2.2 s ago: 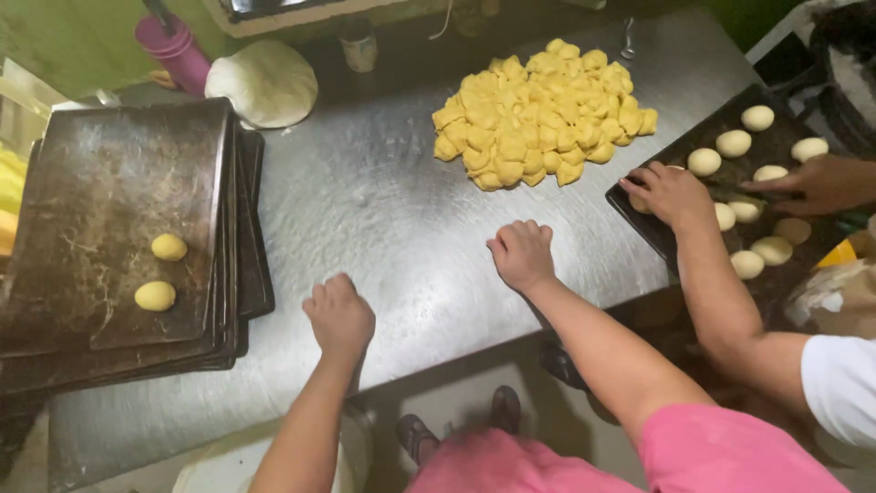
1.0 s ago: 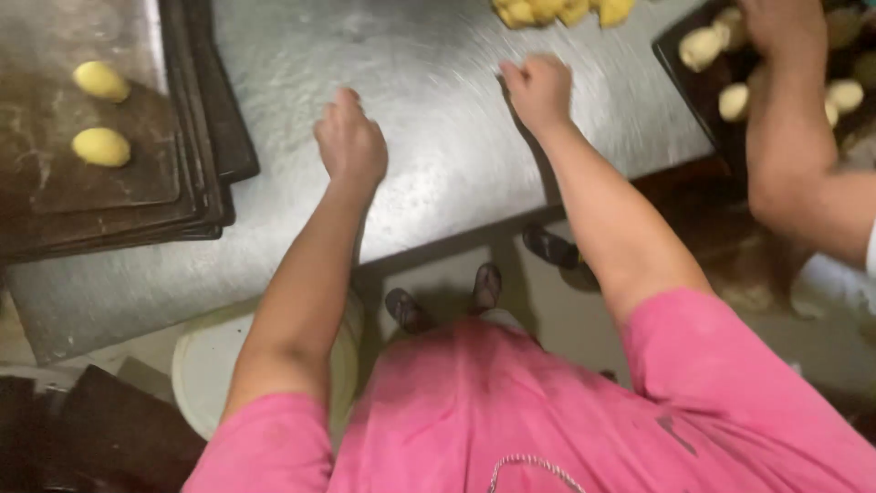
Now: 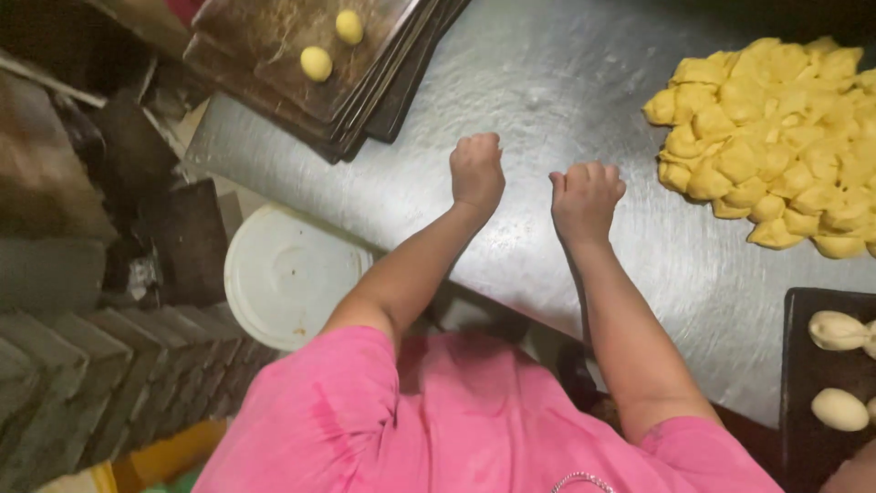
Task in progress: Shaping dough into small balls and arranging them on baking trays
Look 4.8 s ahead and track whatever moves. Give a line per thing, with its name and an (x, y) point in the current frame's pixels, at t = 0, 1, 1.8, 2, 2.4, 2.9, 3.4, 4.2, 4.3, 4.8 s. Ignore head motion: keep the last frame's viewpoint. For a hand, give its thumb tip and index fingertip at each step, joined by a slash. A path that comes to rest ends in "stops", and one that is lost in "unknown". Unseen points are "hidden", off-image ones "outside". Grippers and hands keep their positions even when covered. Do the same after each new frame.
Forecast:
yellow dough ball: hidden hidden hidden hidden outside (573, 282) hidden hidden hidden hidden
left hand: (496, 153)/(494, 145) (401, 0)/outside (816, 133)/(834, 111) outside outside (578, 300)/(600, 269) (426, 225)/(419, 214) (454, 192)/(436, 193) (446, 208)/(433, 206) (449, 203)/(439, 204)
right hand: (552, 172)/(573, 188) outside (655, 309)/(652, 305) (714, 314)/(701, 309) (702, 322)/(702, 316) (569, 281)/(590, 254) (574, 267)/(592, 269) (561, 221)/(578, 226) (553, 249)/(568, 248) (564, 247)/(575, 245)

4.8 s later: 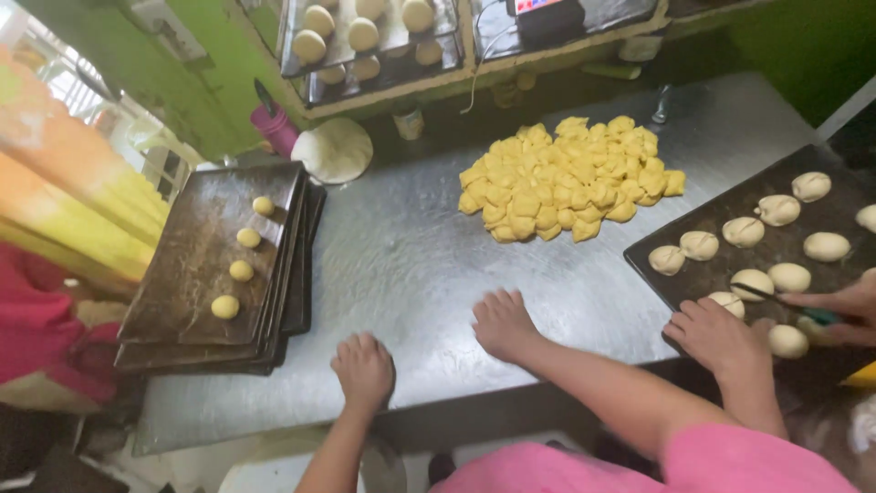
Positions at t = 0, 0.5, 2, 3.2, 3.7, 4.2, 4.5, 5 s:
yellow dough ball: hidden hidden hidden hidden hidden hidden (317, 325) (200, 322)
yellow dough ball: hidden hidden hidden hidden hidden (464, 289) (405, 266) hidden
left hand: (375, 346)/(368, 351) (381, 361)/(372, 365) (369, 326)/(360, 335) (369, 315)/(361, 330) (361, 305)/(356, 316) (380, 329)/(380, 327) (299, 337)/(297, 315) (203, 323)/(174, 307)
right hand: (476, 324)/(484, 318) (487, 330)/(493, 331) (492, 293)/(505, 301) (469, 283)/(486, 296) (445, 272)/(461, 282) (450, 297)/(453, 281) (396, 277)/(400, 262) (205, 293)/(190, 281)

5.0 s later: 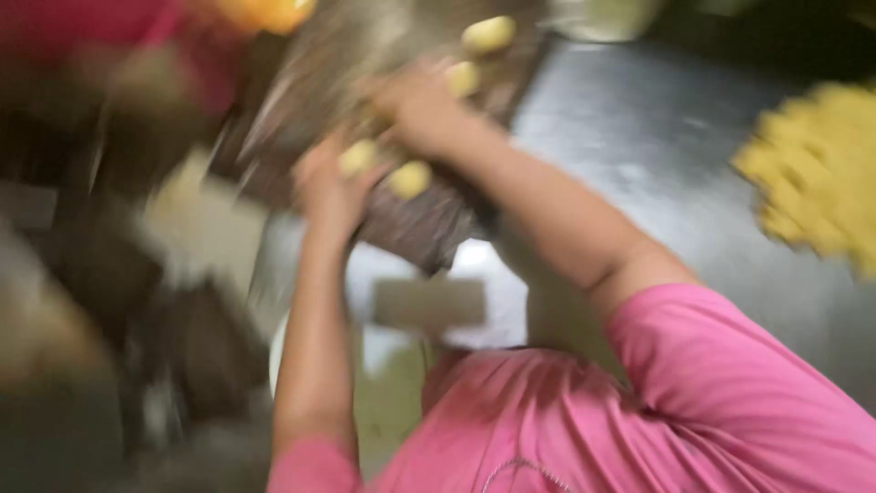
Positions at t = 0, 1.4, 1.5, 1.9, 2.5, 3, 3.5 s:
yellow dough ball: (359, 157) (323, 145) stops
yellow dough piece: hidden outside outside (675, 275) hidden hidden hidden
yellow dough piece: hidden outside outside (742, 281) hidden hidden hidden
left hand: (385, 172)/(351, 135) outside outside (705, 278)/(658, 246) (581, 288)/(555, 273) (568, 261)/(545, 264) (561, 261)/(541, 259)
right hand: (393, 128)/(372, 99) outside outside (725, 305)/(706, 239) (669, 271)/(682, 266) (692, 270)/(700, 274) (707, 280)/(710, 282)

